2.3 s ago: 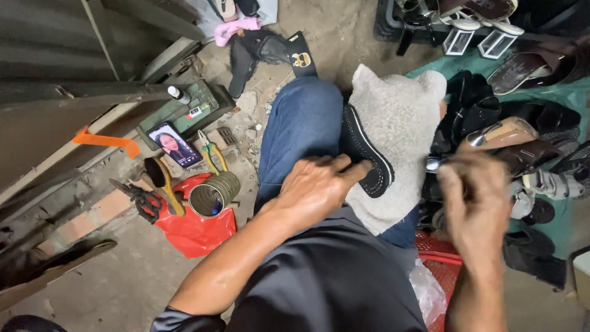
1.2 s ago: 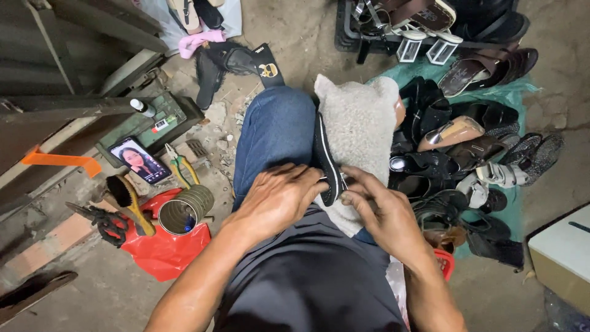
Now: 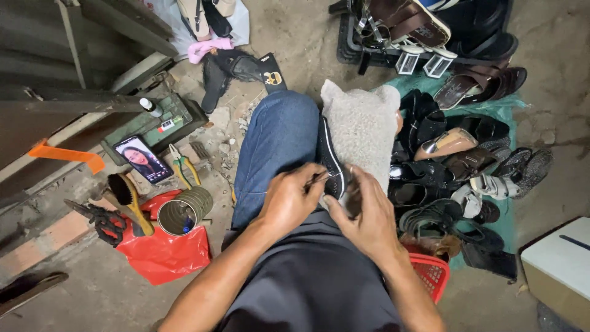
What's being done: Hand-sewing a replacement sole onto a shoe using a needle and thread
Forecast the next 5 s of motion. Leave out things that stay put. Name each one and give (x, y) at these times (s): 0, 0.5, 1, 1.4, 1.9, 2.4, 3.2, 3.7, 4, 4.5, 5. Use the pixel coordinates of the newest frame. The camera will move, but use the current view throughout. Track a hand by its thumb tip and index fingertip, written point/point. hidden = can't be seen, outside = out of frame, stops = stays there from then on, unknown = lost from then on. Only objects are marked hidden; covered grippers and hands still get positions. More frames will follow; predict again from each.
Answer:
black shoe with white stitching: (330, 160) (340, 156) stops
thin metal sewing needle: (318, 179) (332, 184) (333, 182) (333, 173) (328, 172) (328, 172) (324, 170) (318, 155) (328, 158) (339, 176) (325, 185)
white thread: (258, 193) (262, 189) (270, 186) (270, 185) (270, 182) (269, 182) (266, 182) (337, 162) (340, 164) (271, 182) (345, 174)
left hand: (321, 178)/(325, 172) (338, 186)/(340, 181) (339, 185)/(338, 184) (345, 172)/(346, 167) (342, 172)/(344, 159) (338, 173)/(339, 167) (332, 172)/(333, 163) (319, 162)/(326, 146) (315, 166)/(332, 140) (343, 177)/(349, 170) (333, 188)/(335, 189)
right hand: (325, 198)/(350, 166) (355, 193)/(365, 197) (353, 192)/(364, 193) (354, 191)/(364, 191) stops

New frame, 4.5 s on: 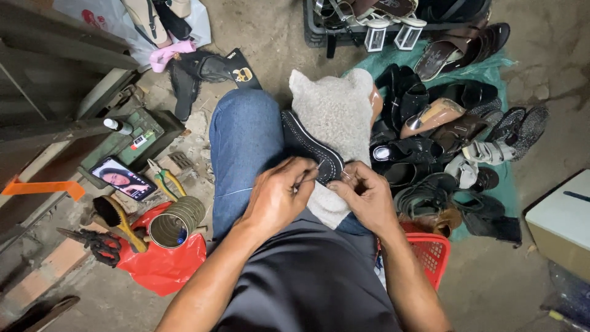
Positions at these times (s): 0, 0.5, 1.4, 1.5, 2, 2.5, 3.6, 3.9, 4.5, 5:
thin metal sewing needle: (308, 174) (296, 186) (310, 171) (307, 188) (297, 177) hidden hidden (319, 198) (327, 196) hidden
white thread: (240, 191) (316, 170) (246, 184) (261, 178) (237, 189) (318, 170) (316, 163) (361, 165) (244, 201) (243, 198)
left hand: (312, 176)/(318, 167) (304, 187)/(307, 188) (311, 173)/(314, 171) (318, 189)/(323, 185) (312, 166)/(304, 169) (310, 186)/(312, 184) (301, 187)/(297, 163) (316, 191)/(318, 197) (319, 189)/(335, 172) (316, 189)/(320, 161)
right hand: (330, 183)/(340, 181) (331, 183)/(341, 182) (332, 183)/(342, 181) (331, 183)/(342, 181) (333, 182)/(342, 182) (333, 182)/(344, 181) (340, 179)/(351, 184) (390, 165)/(390, 175) (338, 193)/(349, 164) (349, 181)/(357, 191)

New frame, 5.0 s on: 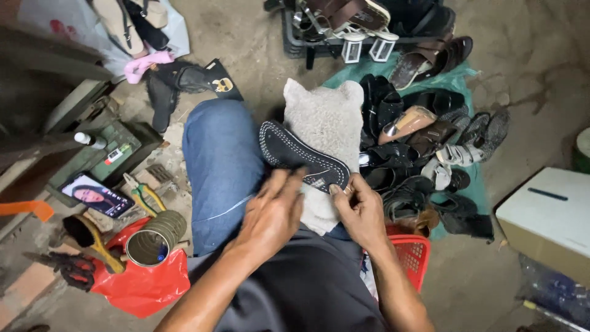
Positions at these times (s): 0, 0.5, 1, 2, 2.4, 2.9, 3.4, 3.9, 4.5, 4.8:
black shoe with white stitching: (302, 159) (306, 156) (307, 155) (292, 162) (286, 163) (286, 171) (282, 173) (282, 173) (293, 169) (294, 164)
thin metal sewing needle: hidden hidden hidden hidden hidden hidden (216, 200) (232, 203) (284, 222) (298, 183)
white thread: (228, 210) (239, 203) (241, 201) (204, 217) (205, 216) (231, 203) (256, 190) (262, 190) (222, 218) (216, 217)
left hand: (301, 198)/(304, 170) (311, 196)/(329, 181) (313, 192)/(332, 181) (269, 202)/(297, 171) (280, 190)/(287, 186) (283, 189)/(277, 200) (240, 210)/(208, 222) (241, 205)/(238, 224) (296, 218)/(295, 223) (296, 182)/(292, 180)
right hand: (333, 189)/(342, 198) (337, 179)/(350, 191) (337, 180)/(351, 192) (366, 166)/(368, 174) (315, 191)/(314, 188) (310, 192)/(300, 179) (315, 199)/(313, 183) (344, 223)/(339, 239) (309, 196)/(318, 198) (318, 190)/(326, 192)

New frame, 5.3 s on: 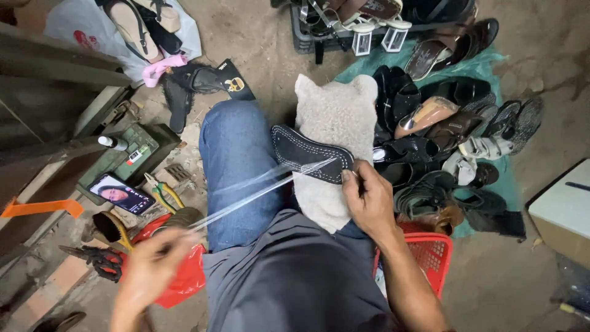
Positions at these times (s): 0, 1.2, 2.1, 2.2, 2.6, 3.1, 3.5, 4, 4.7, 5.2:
black shoe with white stitching: (312, 155) (309, 156) (311, 153) (316, 157) (319, 157) (320, 156) (321, 156) (312, 155) (293, 167) (288, 171)
thin metal sewing needle: hidden (326, 201) (332, 192) (323, 163) hidden hidden hidden hidden hidden hidden
white thread: (263, 191) (364, 160) (240, 200) (241, 193) (255, 184) (257, 183) (232, 195) (227, 197) (216, 205) (210, 208)
left hand: (193, 238)/(202, 238) (322, 190)/(329, 182) (322, 182)/(332, 172) (307, 183)/(316, 159) (323, 188)/(338, 173) (325, 183)/(347, 172) (314, 190)/(333, 179) (304, 187)/(334, 164) (285, 187)/(295, 181) (282, 189)/(285, 189)
right hand: (347, 174)/(354, 184) (421, 152)/(416, 158) (338, 183)/(347, 178) (347, 180)/(357, 183) (346, 174)/(357, 179) (348, 172)/(356, 176) (337, 176)/(350, 183) (325, 182)/(348, 187) (334, 194)/(330, 192) (313, 191)/(308, 170)

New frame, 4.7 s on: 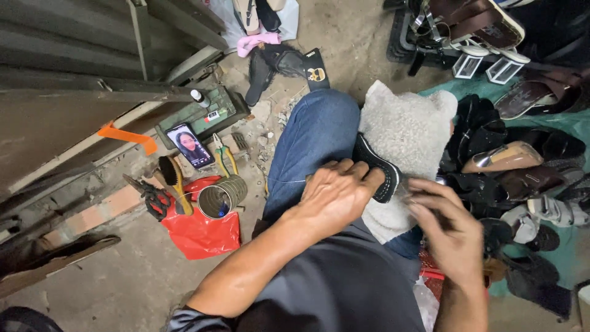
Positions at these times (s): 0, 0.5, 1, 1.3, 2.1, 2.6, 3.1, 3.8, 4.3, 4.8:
black shoe with white stitching: (376, 169) (373, 171) (362, 174) (367, 176) (365, 175) (365, 175) (378, 168) (389, 164) (391, 163) (398, 165)
thin metal sewing needle: hidden hidden hidden hidden (295, 179) (336, 178) hidden hidden hidden (410, 195)
white thread: (291, 182) (286, 183) (351, 179) (358, 177) (331, 175) (355, 175) (378, 181) (407, 177) (312, 176) (311, 178)
left hand: (365, 186)/(373, 182) (363, 186)/(364, 187) (355, 190)/(339, 186) (349, 182)/(342, 187) (308, 198)/(281, 196) (349, 182)/(347, 171) (368, 189)/(355, 202) (369, 234)/(367, 228) (190, 187)/(185, 181) (397, 188)/(407, 182)
right hand: (413, 207)/(409, 204) (392, 198)/(393, 176) (393, 201)/(396, 169) (385, 197)/(378, 170) (400, 207)/(396, 221) (371, 212)/(402, 173) (390, 198)/(403, 206) (420, 187)/(427, 205) (423, 184)/(437, 206) (428, 191)/(433, 196)

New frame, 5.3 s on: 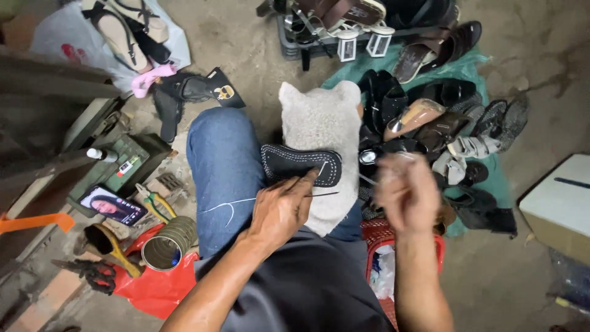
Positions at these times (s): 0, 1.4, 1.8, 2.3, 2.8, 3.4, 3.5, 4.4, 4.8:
black shoe with white stitching: (301, 166) (312, 165) (312, 165) (295, 169) (292, 170) (282, 186) (284, 190) (274, 182) (260, 150)
white thread: (227, 206) (229, 201) (227, 202) (269, 185) (316, 165) (299, 175) (299, 174) (299, 164) hidden
left hand: (307, 186)/(320, 174) (310, 188)/(330, 173) (305, 187)/(328, 172) (267, 175)/(289, 171) (266, 168)/(289, 164) (270, 179)/(263, 189) (267, 183)/(263, 195) (258, 173)/(268, 163) (251, 142)/(259, 129)
right hand: (422, 162)/(389, 160) (343, 174)/(354, 185) (342, 174)/(354, 185) (307, 172)/(317, 175) (316, 171)/(314, 168) (312, 191)/(303, 185) (331, 201)/(318, 195) (310, 168)/(304, 156) (281, 142)/(281, 125)

